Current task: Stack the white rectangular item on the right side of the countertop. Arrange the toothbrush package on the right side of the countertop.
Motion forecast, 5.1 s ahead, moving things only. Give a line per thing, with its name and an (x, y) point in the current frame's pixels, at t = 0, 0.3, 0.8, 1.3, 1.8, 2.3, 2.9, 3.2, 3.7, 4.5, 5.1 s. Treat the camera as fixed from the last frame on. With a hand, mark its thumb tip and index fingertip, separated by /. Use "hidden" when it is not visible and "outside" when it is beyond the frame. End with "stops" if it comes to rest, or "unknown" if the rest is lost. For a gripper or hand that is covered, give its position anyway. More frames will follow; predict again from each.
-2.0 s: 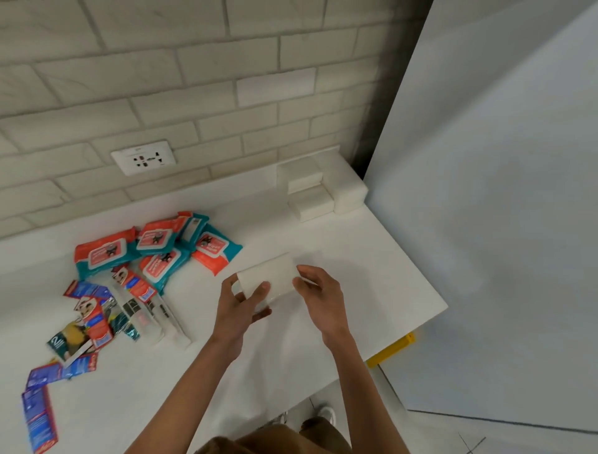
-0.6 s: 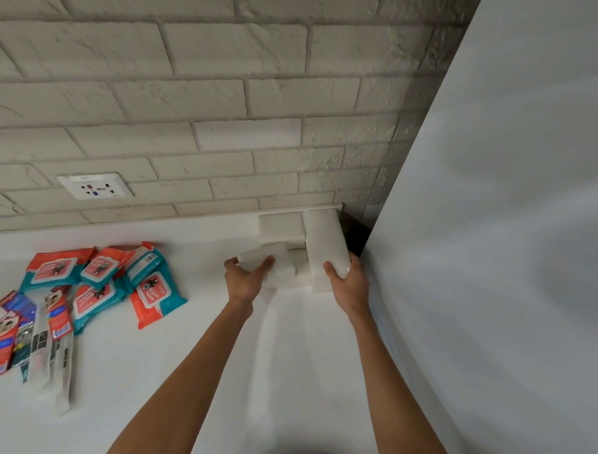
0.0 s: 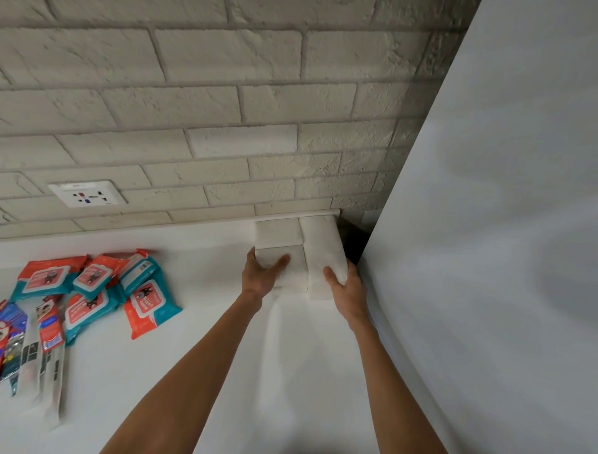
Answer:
clear toothbrush package: (56, 379) (56, 379) (56, 379) (56, 379) (56, 379) (56, 379) (56, 379) (56, 379) (57, 373) (116, 368) (180, 353)
left hand: (290, 256)/(269, 251) (290, 255)/(272, 248) (292, 290)/(261, 248) (293, 290)/(260, 250) (248, 302)/(224, 271) (138, 357)/(135, 338) (56, 405)/(57, 379) (33, 411)/(41, 382) (24, 428)/(35, 389) (64, 398)/(68, 378) (171, 380)/(169, 357)
right hand: (326, 268)/(339, 259) (326, 268)/(340, 255) (329, 273)/(339, 259) (327, 271)/(336, 258) (308, 271)/(318, 253) (193, 353)/(197, 333) (124, 395)/(140, 363) (58, 417)/(70, 394) (43, 413)/(52, 398) (116, 412)/(118, 417) (175, 400)/(180, 392)

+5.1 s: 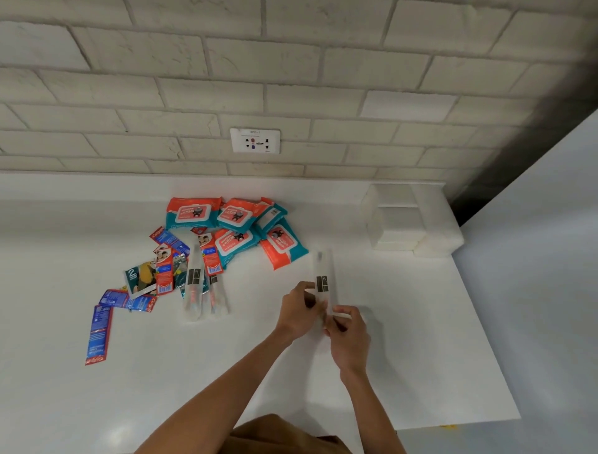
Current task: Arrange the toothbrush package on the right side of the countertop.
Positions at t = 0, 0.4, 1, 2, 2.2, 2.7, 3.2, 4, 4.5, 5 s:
clear toothbrush package: (322, 284) (336, 283) (341, 271) (348, 228) stops
clear toothbrush package: (193, 276) (193, 276) (193, 276) (193, 276) (193, 276) (193, 276) (193, 276) (195, 267) (187, 280) (197, 289)
left hand: (325, 301)/(316, 285) (345, 312)/(341, 289) (346, 295)/(344, 268) (352, 247)/(347, 226) (351, 246)/(348, 224) (351, 248)/(349, 227) (349, 248)/(347, 226) (205, 286)/(198, 278) (187, 293)/(178, 294) (190, 305)/(191, 306)
right hand: (329, 316)/(335, 311) (347, 326)/(349, 310) (340, 332)/(350, 303) (339, 273)/(358, 254) (339, 270)/(359, 252) (340, 273)/(358, 255) (342, 273)/(360, 255) (284, 306)/(299, 280) (246, 328)/(267, 302) (239, 320)/(244, 309)

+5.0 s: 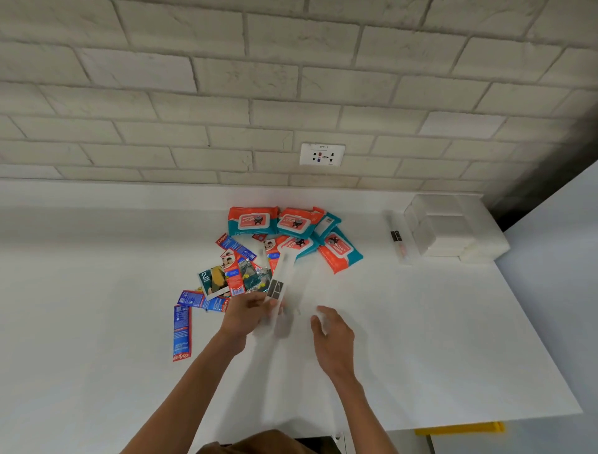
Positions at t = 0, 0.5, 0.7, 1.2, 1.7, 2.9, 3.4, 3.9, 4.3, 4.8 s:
clear toothbrush package: (276, 289) (332, 273) (359, 265) (401, 245) (393, 233) (390, 234) stops
left hand: (276, 302)/(279, 304) (335, 288)/(331, 285) (364, 277)/(360, 275) (384, 268)/(380, 258) (398, 256)/(392, 235) (401, 255)/(396, 234) (396, 256)/(389, 234) stops
right hand: (315, 319)/(317, 309) (333, 299)/(340, 304) (358, 293)/(362, 294) (401, 270)/(403, 274) (399, 248)/(399, 257) (405, 249)/(399, 242) (412, 262)/(401, 242) (402, 257)/(399, 239) (404, 255)/(404, 235) (406, 260)/(404, 238)

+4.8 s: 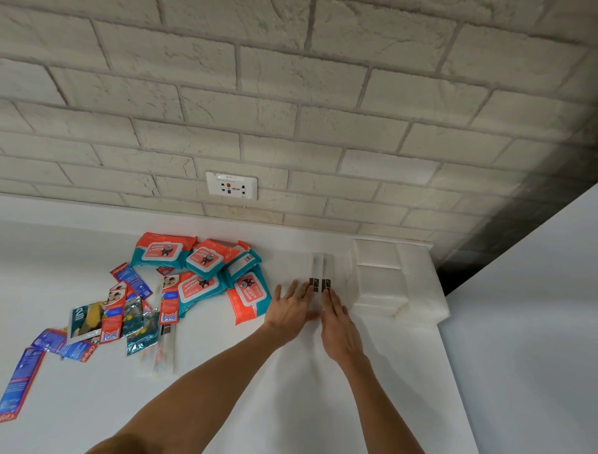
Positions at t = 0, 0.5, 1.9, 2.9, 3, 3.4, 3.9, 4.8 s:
clear toothbrush package: (167, 331) (167, 331) (167, 331) (166, 340) (175, 337) (216, 323) (300, 297) (302, 283)
red toothpaste sachet strip: (170, 300) (170, 300) (170, 300) (193, 309) (206, 316) (221, 329) stops
left hand: (316, 313)/(311, 285) (309, 313)/(317, 293) (146, 357)/(155, 336) (142, 354)/(141, 358) (151, 350)/(149, 355) (207, 339)/(204, 348) (276, 316)/(279, 306) (299, 306)/(299, 278)
right hand: (327, 316)/(329, 288) (326, 318)/(324, 297) (168, 355)/(185, 341) (155, 374)/(161, 389) (162, 371)/(166, 382) (206, 356)/(204, 361) (296, 325)/(297, 327) (303, 310)/(309, 297)

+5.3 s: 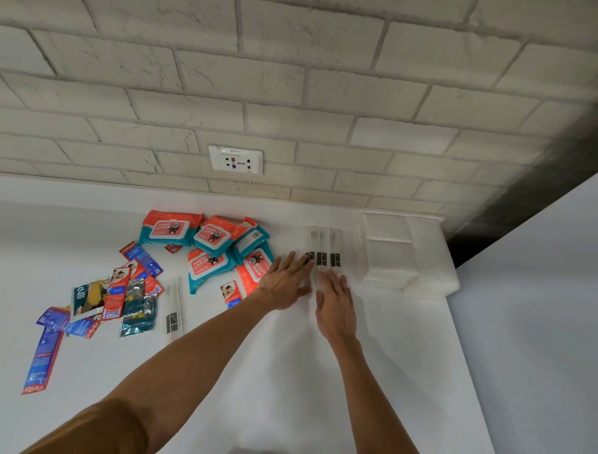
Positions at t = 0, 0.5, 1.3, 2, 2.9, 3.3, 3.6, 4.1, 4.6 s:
clear toothbrush package: (173, 322) (173, 322) (171, 323) (185, 320) (296, 266) (301, 254) stops
orange and teal wipes pack: (256, 267) (268, 272) (254, 265) stops
left hand: (310, 288)/(310, 259) (274, 281)/(275, 254) (161, 288)/(170, 272) (169, 276)/(168, 274) (287, 281)/(287, 271) (301, 268)/(299, 254) (298, 277)/(299, 254) (297, 285)/(301, 255) (302, 285)/(298, 254)
right hand: (320, 292)/(325, 270) (295, 295)/(302, 280) (163, 352)/(179, 334) (182, 358)/(189, 362) (287, 295)/(293, 298) (301, 277)/(299, 281) (302, 278)/(304, 275) (316, 287)/(320, 267) (313, 287)/(321, 266)

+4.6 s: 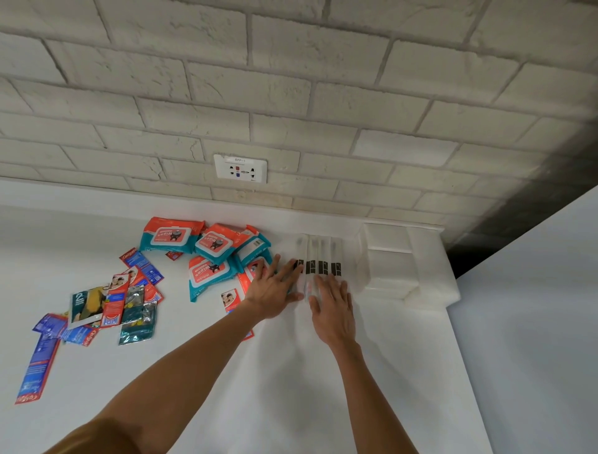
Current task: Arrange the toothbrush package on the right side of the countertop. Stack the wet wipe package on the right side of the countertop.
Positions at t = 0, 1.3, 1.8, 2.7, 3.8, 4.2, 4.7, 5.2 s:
orange and teal wipes pack: (254, 271) (255, 276) (212, 298) (143, 321) (190, 338) (189, 337) (177, 340) (180, 355)
orange and teal wipes pack: (251, 246) (253, 241) (209, 258) (122, 290) (120, 287) (139, 288) (151, 283) (200, 306)
orange and teal wipes pack: (172, 236) (172, 236) (135, 238) (92, 240) stops
orange and teal wipes pack: (216, 243) (215, 238) (165, 256) (55, 300) (61, 304) stops
orange and teal wipes pack: (211, 271) (206, 270) (142, 286) (22, 342) (36, 350) stops
red toothpaste sachet strip: (236, 312) (236, 312) (199, 334) (134, 371) (148, 369) stops
red toothpaste sachet strip: (116, 300) (116, 300) (108, 293) outside outside stops
green and yellow sachet: (88, 306) (88, 306) (83, 306) outside outside stops
blue sachet strip: (141, 266) (141, 266) (124, 271) (22, 312) (9, 313) stops
long blue sachet strip: (37, 369) (37, 369) (34, 343) outside outside stops
blue sachet strip: (65, 330) (65, 330) (42, 326) outside stops
dark green foil sachet strip: (137, 315) (137, 315) (123, 320) outside outside stops
left hand: (303, 294)/(299, 263) (255, 256)/(258, 239) (206, 275)/(213, 252) (113, 318)/(119, 285) (142, 317)/(148, 288) (134, 313)/(135, 271) (140, 279)/(154, 279) (193, 292)/(200, 303)
right hand: (314, 296)/(322, 275) (243, 277)/(252, 262) (193, 313)/(210, 286) (125, 347)/(165, 307) (163, 362)/(209, 336) (164, 359)/(209, 335) (159, 351)/(196, 331) (209, 301)/(212, 306)

